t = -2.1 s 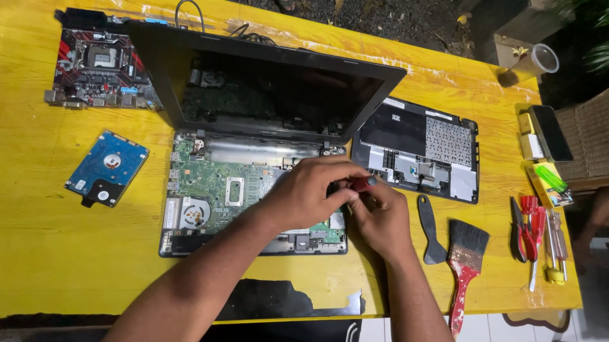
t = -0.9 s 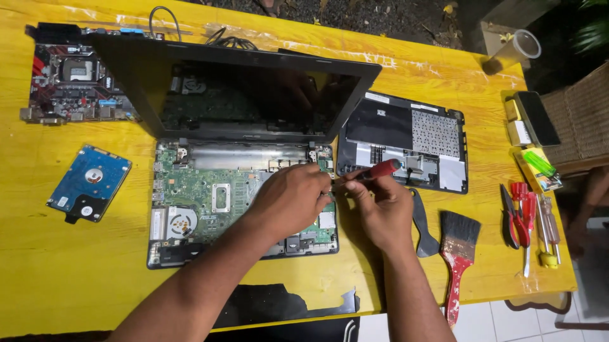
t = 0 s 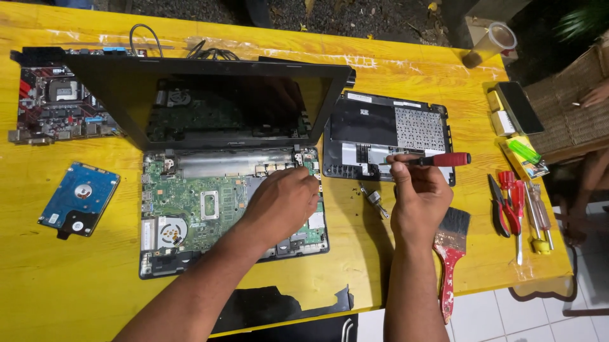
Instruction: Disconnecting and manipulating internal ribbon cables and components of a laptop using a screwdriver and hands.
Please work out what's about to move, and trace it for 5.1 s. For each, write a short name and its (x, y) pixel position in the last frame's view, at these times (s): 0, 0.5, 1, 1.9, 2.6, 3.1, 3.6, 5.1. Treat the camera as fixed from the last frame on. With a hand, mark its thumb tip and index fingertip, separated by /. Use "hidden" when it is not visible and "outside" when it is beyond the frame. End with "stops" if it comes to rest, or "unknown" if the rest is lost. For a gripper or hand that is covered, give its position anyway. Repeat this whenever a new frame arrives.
red-handled screwdriver: (428, 161) (427, 161) (421, 161) (428, 163) (452, 163) (350, 190) (356, 179) (337, 224)
left hand: (314, 195)/(307, 202) (306, 190)/(306, 198) (314, 199)/(311, 201) (320, 198)/(319, 195) (364, 164)/(362, 165) (289, 216)/(294, 216) (294, 228)/(297, 222) (295, 223)/(294, 225)
right hand: (392, 163)/(398, 161) (391, 163)/(395, 162) (388, 164)/(392, 166) (398, 165)/(404, 165) (417, 161)/(420, 156) (326, 201)/(329, 195) (334, 190)/(336, 186) (316, 228)/(321, 228)

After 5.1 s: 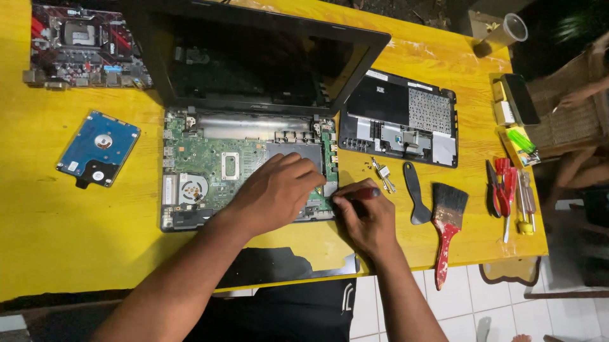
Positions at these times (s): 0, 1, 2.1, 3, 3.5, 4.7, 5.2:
red-handled screwdriver: (356, 195) (351, 193) (349, 192) (342, 187) (391, 202) (374, 204) (393, 208)
left hand: (318, 190)/(316, 192) (344, 196)/(340, 201) (339, 194)/(336, 201) (340, 195)/(341, 195) (330, 191)/(345, 194) (327, 202)/(328, 201) (342, 189)/(336, 191)
right hand: (335, 197)/(340, 198) (357, 201)/(357, 190) (357, 203)/(350, 190) (361, 198)/(353, 190) (403, 192)/(396, 179) (397, 202)/(394, 193) (412, 206)/(410, 196)

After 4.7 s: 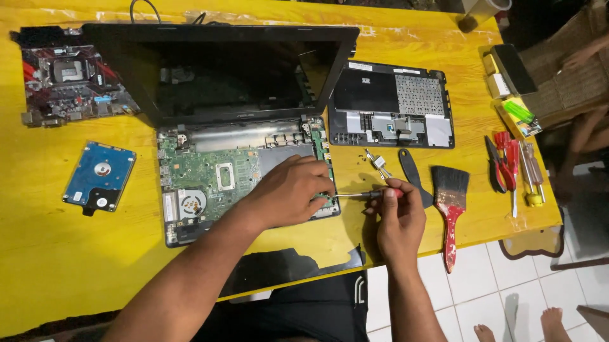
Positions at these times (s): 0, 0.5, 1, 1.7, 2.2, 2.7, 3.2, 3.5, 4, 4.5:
red-handled screwdriver: (371, 195) (390, 196) (395, 199) (361, 193) (352, 188) (311, 187) (327, 173) (330, 173) (331, 176) (330, 179)
left hand: (324, 198)/(324, 197) (336, 184)/(331, 186) (359, 137)/(367, 139) (314, 242)/(312, 210) (305, 232)/(310, 213) (304, 188)/(312, 192) (310, 178)/(315, 192) (316, 177)/(321, 186) stops
right hand: (393, 191)/(390, 182) (410, 193)/(406, 183) (416, 195)/(412, 187) (376, 196)/(377, 189) (345, 190)/(348, 179) (316, 194)/(318, 191) (333, 178)/(328, 172) (335, 180)/(325, 157) (331, 178)/(332, 161) (338, 179)/(335, 171)

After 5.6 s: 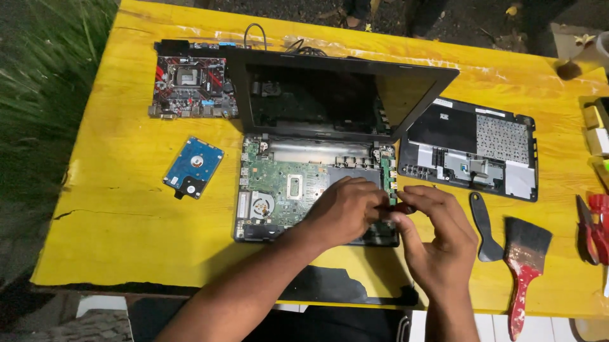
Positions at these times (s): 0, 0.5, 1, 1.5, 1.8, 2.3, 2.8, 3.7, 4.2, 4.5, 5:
red-handled screwdriver: (398, 208) (399, 206) (400, 205) (406, 198) (404, 198) (409, 194) (441, 213) (445, 236) (448, 237) (466, 244) (458, 242)
left hand: (379, 215)/(384, 211) (390, 212)/(389, 210) (382, 208)/(386, 212) (385, 204)/(391, 203) (388, 207)/(390, 206) (371, 200)/(383, 204) (375, 211)/(372, 215) (380, 212)/(370, 215) (373, 189)/(373, 189) (398, 177)/(395, 181) (441, 165)/(444, 167)
right hand: (397, 212)/(403, 196) (405, 208)/(403, 198) (407, 209)/(408, 186) (402, 204)/(414, 178) (398, 205)/(419, 177) (407, 203)/(419, 185) (444, 216)/(458, 202) (465, 235)/(464, 220) (468, 235)/(467, 220) (477, 235)/(468, 228) (471, 235)/(463, 221)

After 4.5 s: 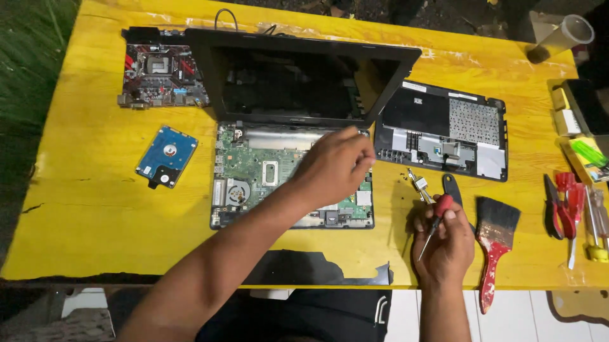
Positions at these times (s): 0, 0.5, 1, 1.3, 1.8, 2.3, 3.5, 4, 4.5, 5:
red-handled screwdriver: (436, 222) (429, 221) (430, 212) hidden hidden hidden (415, 215) (414, 227) (346, 221) hidden
left hand: (369, 159)/(366, 163) (413, 148)/(417, 150) (319, 229)/(321, 208) (321, 233)/(323, 199) (323, 232)/(322, 196) (321, 231)/(323, 196) (321, 232)/(329, 212) (324, 228)/(331, 225) (326, 228)/(323, 232) (327, 228)/(321, 232)
right hand: (446, 213)/(438, 207) (441, 214)/(434, 200) (431, 212)/(428, 192) (370, 211)/(376, 192) (367, 209)/(363, 193) (367, 211)/(369, 193) (404, 218)/(398, 192) (403, 230)/(395, 211) (342, 219)/(338, 218) (345, 221)/(346, 216)

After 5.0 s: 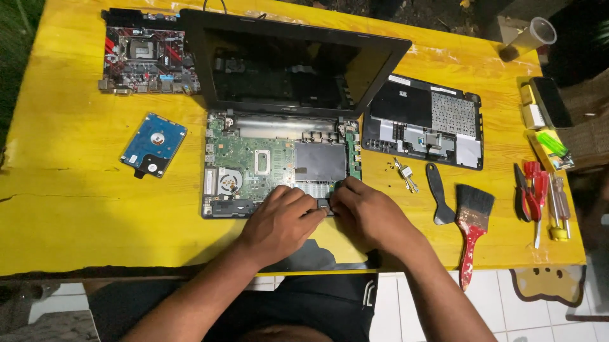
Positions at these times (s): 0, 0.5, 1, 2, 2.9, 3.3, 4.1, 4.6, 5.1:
red-handled screwdriver: hidden hidden hidden (351, 201) (334, 208) (333, 205) (347, 201) (347, 194) (348, 189)
left hand: (321, 215)/(314, 220) (322, 214)/(321, 214) (328, 216)/(330, 202) (326, 221)/(333, 211) (326, 224)/(319, 229) (327, 223)/(320, 231) (331, 219)/(330, 217) (349, 202)/(350, 192) (350, 202)/(357, 182)
right hand: (338, 208)/(338, 204) (344, 211)/(345, 206) (370, 235)/(362, 219) (364, 200)/(367, 198) (345, 212)/(344, 203) (347, 214)/(344, 204) (336, 201)/(345, 201) (336, 200)/(341, 202) (339, 197)/(345, 200)

